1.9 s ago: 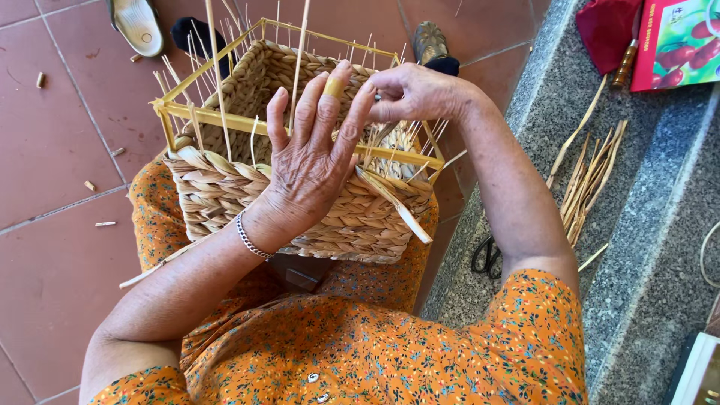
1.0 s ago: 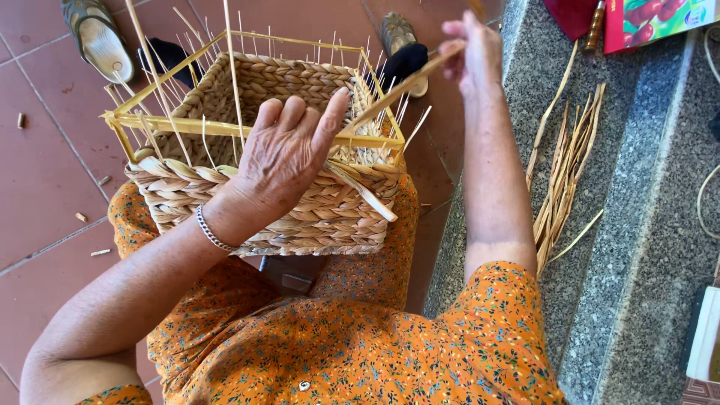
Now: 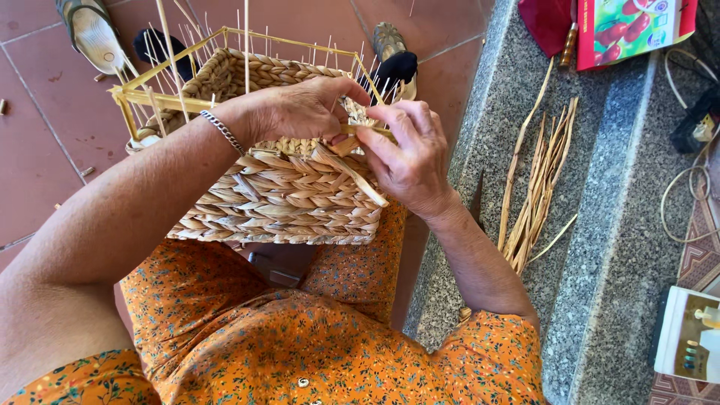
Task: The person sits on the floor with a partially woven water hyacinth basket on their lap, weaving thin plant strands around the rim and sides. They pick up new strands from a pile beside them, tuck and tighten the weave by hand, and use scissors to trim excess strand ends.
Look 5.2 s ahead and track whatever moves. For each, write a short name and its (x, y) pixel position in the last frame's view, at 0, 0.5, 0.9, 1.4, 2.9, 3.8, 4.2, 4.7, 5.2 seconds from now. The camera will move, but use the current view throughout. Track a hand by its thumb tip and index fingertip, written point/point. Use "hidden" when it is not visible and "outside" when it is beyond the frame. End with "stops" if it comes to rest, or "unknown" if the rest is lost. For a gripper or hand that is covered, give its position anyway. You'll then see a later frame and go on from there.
woven water hyacinth basket: (264, 152) (251, 154) (250, 150) (265, 154) (275, 162) (271, 152) (277, 150) (314, 171) (317, 185)
black-handled scissors: (477, 200) (477, 200) (477, 200) (477, 200) (477, 200) (477, 200) (477, 200) (477, 200) (496, 237)
long water hyacinth weaving strand: (366, 130) (320, 118) (345, 166) (395, 234) (418, 251) (386, 183) (388, 212) (349, 181) (349, 181)
left hand: (340, 135)/(364, 106) (320, 133)/(326, 116) (313, 125)/(330, 102) (324, 123)/(333, 98) (350, 164)/(356, 156) (351, 144)/(353, 136) (360, 142)/(355, 133) (352, 153)/(356, 113) (325, 127)/(327, 118)
right hand: (365, 140)/(361, 127) (323, 96)/(320, 88) (361, 177)/(359, 163) (396, 248)/(417, 249) (351, 193)/(352, 177) (375, 170)/(390, 182) (389, 164)/(401, 182) (447, 200)/(449, 204) (466, 243)/(489, 231)

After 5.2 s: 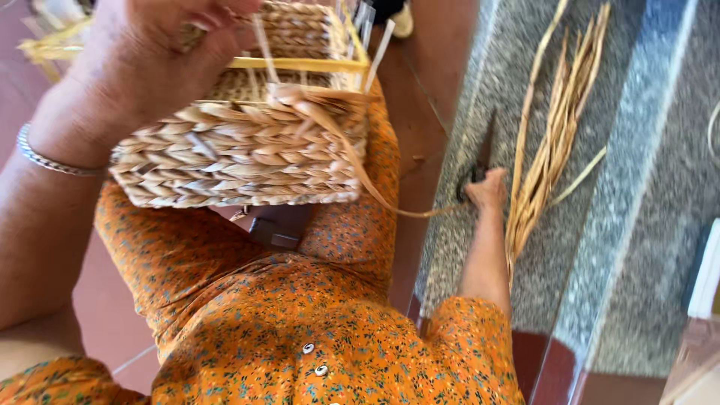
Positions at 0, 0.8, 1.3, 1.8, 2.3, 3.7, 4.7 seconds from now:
woven water hyacinth basket: (236, 113) (163, 116) (183, 123) (181, 107) (173, 100) (173, 86) (190, 91)
black-handled scissors: (480, 163) (590, 171) (311, 224) (234, 164) (213, 149) (213, 149) (241, 173)
left hand: (229, 34)/(228, 21) (109, 149)/(99, 140) (175, 154)/(169, 160) (150, 140)/(173, 145) (150, 136)/(170, 141) (144, 141)/(162, 140) (151, 159)/(167, 155)
right hand: (465, 182)/(491, 166) (580, 154)/(611, 154) (356, 257)/(328, 203) (264, 166)/(273, 169) (243, 153)/(255, 156) (235, 169)/(245, 151) (252, 197)/(263, 185)

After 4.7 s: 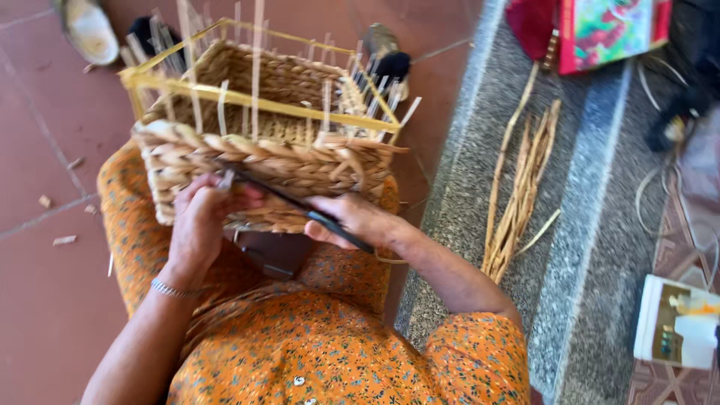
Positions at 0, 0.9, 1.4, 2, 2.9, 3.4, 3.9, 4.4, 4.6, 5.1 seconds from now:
woven water hyacinth basket: (264, 141) (261, 152) (283, 164) (286, 157) stops
black-handled scissors: (309, 210) (354, 246) (410, 244) (378, 237) (394, 238) (414, 233) (413, 220) (407, 211) (406, 213) (400, 216)
left hand: (222, 193)/(236, 190) (270, 278)/(270, 262) (306, 208)/(302, 207) (305, 190)/(299, 190) (314, 224)/(314, 218) (347, 180)/(338, 181) (347, 178)/(341, 181) (342, 176)/(340, 180) (341, 176)/(343, 179) (333, 185)/(337, 189)
right hand: (311, 231)/(309, 222) (364, 284)/(345, 244) (431, 267)/(396, 244) (401, 248)/(366, 240) (421, 263)/(382, 241) (442, 259)/(404, 235) (439, 239)/(400, 223) (417, 228)/(398, 220) (418, 229)/(396, 218) (416, 234)/(390, 221)

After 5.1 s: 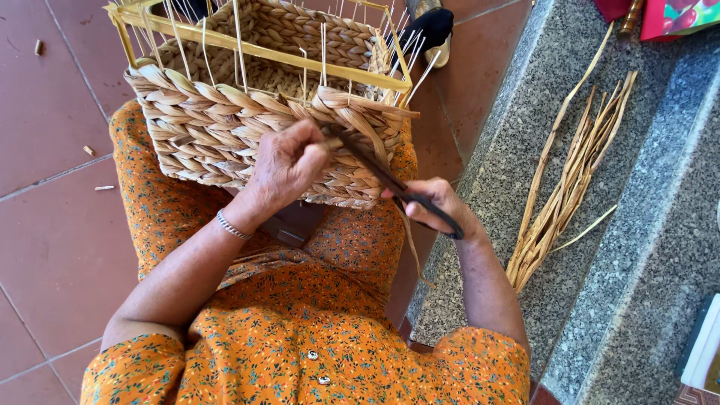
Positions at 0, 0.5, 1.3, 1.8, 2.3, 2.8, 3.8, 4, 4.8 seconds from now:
woven water hyacinth basket: (268, 104) (264, 101) (271, 103) (276, 108) (279, 121) stops
black-handled scissors: (397, 189) (439, 211) (424, 209) (421, 226) (401, 245) (392, 228) (392, 251) (405, 230) (406, 183)
left hand: (315, 144)/(321, 150) (361, 164)/(384, 138) (365, 159)/(371, 148) (359, 175)/(354, 168) (352, 194)/(361, 185) (347, 191)/(356, 184) (373, 175)/(386, 160) (361, 170)/(364, 166) (366, 177)/(367, 175)
right hand: (410, 211)/(388, 195) (464, 244)/(423, 209) (454, 229)/(404, 209) (443, 246)/(405, 224) (388, 273)/(405, 223) (364, 251)/(404, 215) (370, 278)/(400, 233) (382, 261)/(420, 223) (393, 199)/(424, 169)

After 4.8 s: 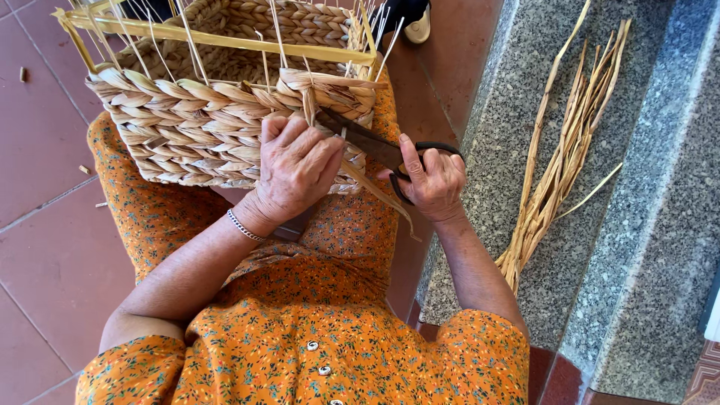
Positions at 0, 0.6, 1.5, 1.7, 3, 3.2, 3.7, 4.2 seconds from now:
woven water hyacinth basket: (236, 96) (237, 95) (231, 99) (234, 100) (234, 106) (234, 106) (236, 98) (201, 78)
black-handled scissors: (388, 152) (388, 144) (366, 181) (373, 182) (376, 164) (376, 166) (343, 180) (231, 145)
left hand: (340, 145)/(339, 142) (355, 150)/(351, 149) (246, 178)/(243, 168) (274, 157)/(273, 132) (314, 168)/(309, 163) (305, 167)/(300, 162) (203, 184)/(198, 181) (122, 127)/(108, 123)
right hand: (378, 171)/(403, 133) (379, 159)/(401, 124) (356, 210)/(374, 165) (363, 206)/(382, 164) (374, 180)/(389, 141) (376, 185)/(390, 145) (345, 207)/(344, 164) (259, 163)/(217, 122)

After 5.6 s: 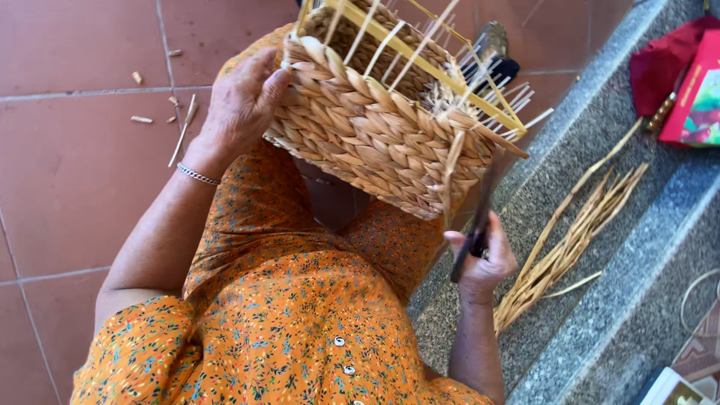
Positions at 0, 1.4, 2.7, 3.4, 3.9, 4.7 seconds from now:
black-handled scissors: (478, 225) (450, 189) (438, 168) (474, 195) (469, 189) (466, 183)
long thin pale stick: (425, 43) (443, 25) (436, 2) (499, 90) (508, 93) (511, 92)
left hand: (286, 75)/(271, 48) (423, 63)/(415, 53) (414, 38)/(416, 37) (450, 90)/(436, 90) (446, 83)/(442, 88) (443, 84)/(435, 92)
right hand: (448, 229)/(487, 210) (424, 220)/(451, 175) (420, 193)/(454, 177) (447, 222)/(493, 211) (448, 212)/(495, 207) (442, 210)/(494, 183)

